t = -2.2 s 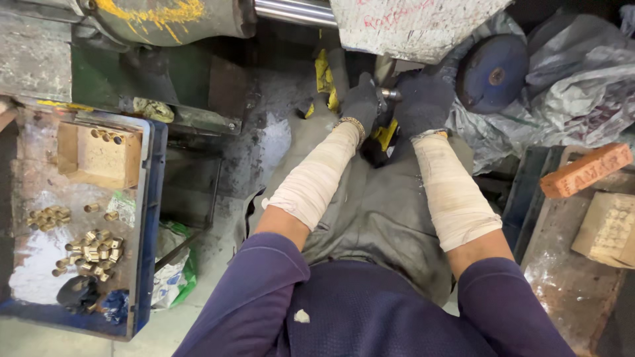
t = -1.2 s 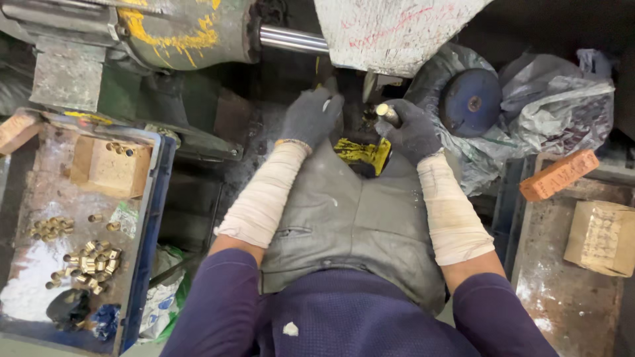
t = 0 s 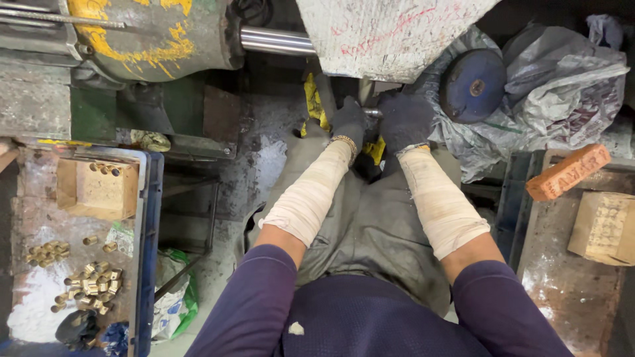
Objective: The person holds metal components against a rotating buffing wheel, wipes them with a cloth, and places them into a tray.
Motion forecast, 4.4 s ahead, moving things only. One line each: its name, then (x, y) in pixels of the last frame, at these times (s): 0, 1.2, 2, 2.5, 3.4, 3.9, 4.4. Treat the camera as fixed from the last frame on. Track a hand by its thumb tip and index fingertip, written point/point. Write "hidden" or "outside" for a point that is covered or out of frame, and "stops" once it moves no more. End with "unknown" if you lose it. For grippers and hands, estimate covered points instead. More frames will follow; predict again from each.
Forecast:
wooden holder stick with brass cap: (373, 112) (418, 194) (431, 258) (444, 250) (410, 234) (444, 231) (404, 232)
white cloth: hidden (368, 182) (370, 236) (373, 238) (365, 235) (394, 210) (360, 226)
left hand: (355, 100)/(357, 110) (362, 203)/(365, 162) (354, 260)/(346, 205) (349, 263)/(355, 240) (337, 225)/(363, 221) (357, 258)/(363, 251) (365, 239)/(364, 200)
right hand: (388, 113)/(387, 111) (392, 199)/(401, 182) (384, 268)/(378, 238) (399, 252)/(397, 221) (374, 247)/(374, 207) (407, 226)/(424, 205) (370, 245)/(372, 218)

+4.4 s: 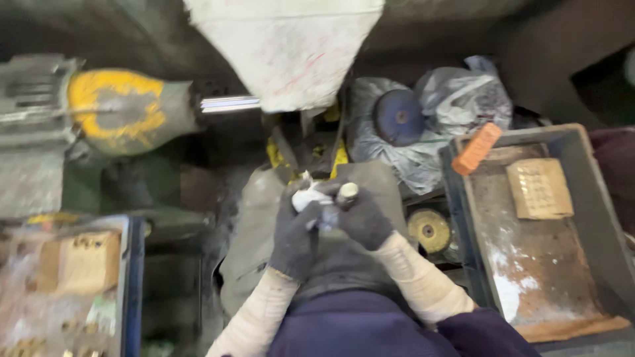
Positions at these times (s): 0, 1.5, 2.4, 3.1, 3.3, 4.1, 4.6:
wooden holder stick with brass cap: (346, 195) (344, 175) (316, 151) stops
white cloth: (312, 199) (280, 169) (313, 167) stops
left hand: (316, 205)/(309, 180) (269, 154)/(273, 158) (309, 154)/(304, 154) (299, 148)/(307, 161) (298, 148)/(308, 160) (302, 150)/(306, 159) (305, 153)/(303, 155)
right hand: (324, 213)/(319, 192) (335, 181)/(336, 168) (324, 147)/(323, 147) (322, 143)/(324, 144) stops

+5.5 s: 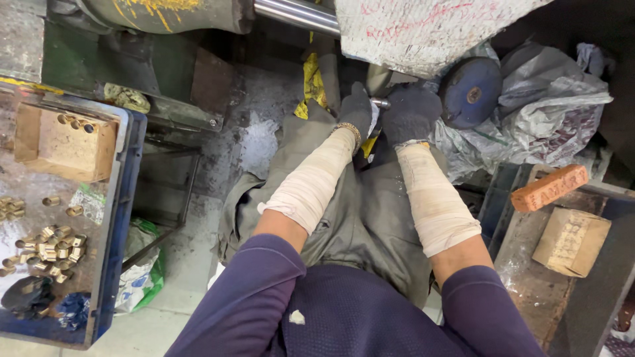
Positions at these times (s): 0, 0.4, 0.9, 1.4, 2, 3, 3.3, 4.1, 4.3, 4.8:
wooden holder stick with brass cap: (381, 103) (382, 104) (381, 105) (383, 101) (383, 100) (382, 96) (382, 95) (372, 177) (367, 272) (370, 260)
white cloth: (373, 117) (375, 118) (374, 119) (378, 116) (377, 114) (377, 112) (378, 110) (360, 165) (360, 205) (362, 205)
left hand: (367, 98)/(361, 92) (370, 100)/(363, 94) (370, 100)/(364, 92) (370, 96)/(363, 89) (370, 92)/(363, 89) (369, 90)/(363, 85) (369, 89)/(364, 84) (392, 139)/(386, 144) (390, 192)/(397, 186) (387, 196)/(406, 179)
right hand: (385, 99)/(392, 103) (389, 104)/(394, 104) (390, 102)/(395, 103) (382, 99)/(393, 103) (381, 100)/(391, 102) (383, 97)/(390, 100) (386, 95)/(392, 98) (351, 198)/(358, 186) (365, 286)/(340, 267) (362, 267)/(339, 260)

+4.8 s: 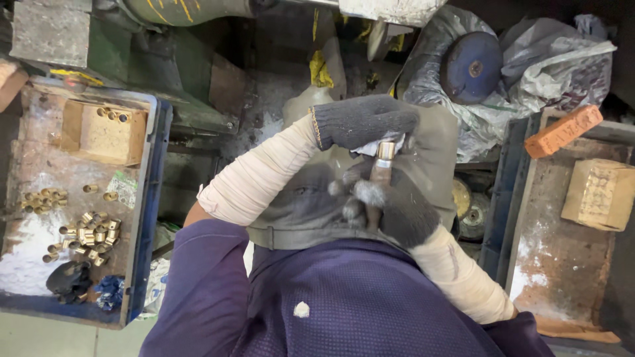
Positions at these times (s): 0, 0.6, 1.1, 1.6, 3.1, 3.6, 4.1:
wooden holder stick with brass cap: (380, 174) (383, 72) (380, 79) (364, 75) (359, 74) (360, 72) (362, 70)
white cloth: (371, 148) (374, 88) (375, 94) (354, 97) (346, 94) (347, 92) (350, 90)
left hand: (393, 134)/(409, 119) (369, 70)/(363, 63) (371, 80)/(360, 72) (360, 69)/(349, 72) (338, 60)/(355, 73) (342, 59)/(361, 71) (348, 53)/(375, 69)
right hand: (372, 175)/(353, 182) (395, 74)/(394, 74) (397, 76)/(394, 75) (385, 69)/(385, 72) (388, 68)/(386, 71) (388, 67)/(387, 69) (390, 64)/(389, 67)

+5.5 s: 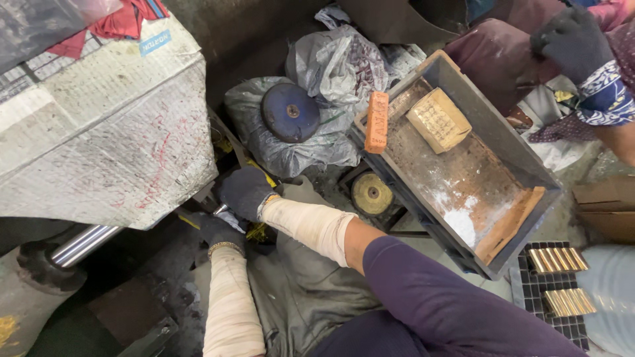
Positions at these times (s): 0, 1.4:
wooden holder stick with brass cap: (220, 210) (211, 252)
white cloth: (230, 221) (205, 265)
left hand: (189, 207)/(229, 187) (190, 240)/(194, 243)
right hand: (231, 197)/(233, 198) (231, 259)/(229, 252)

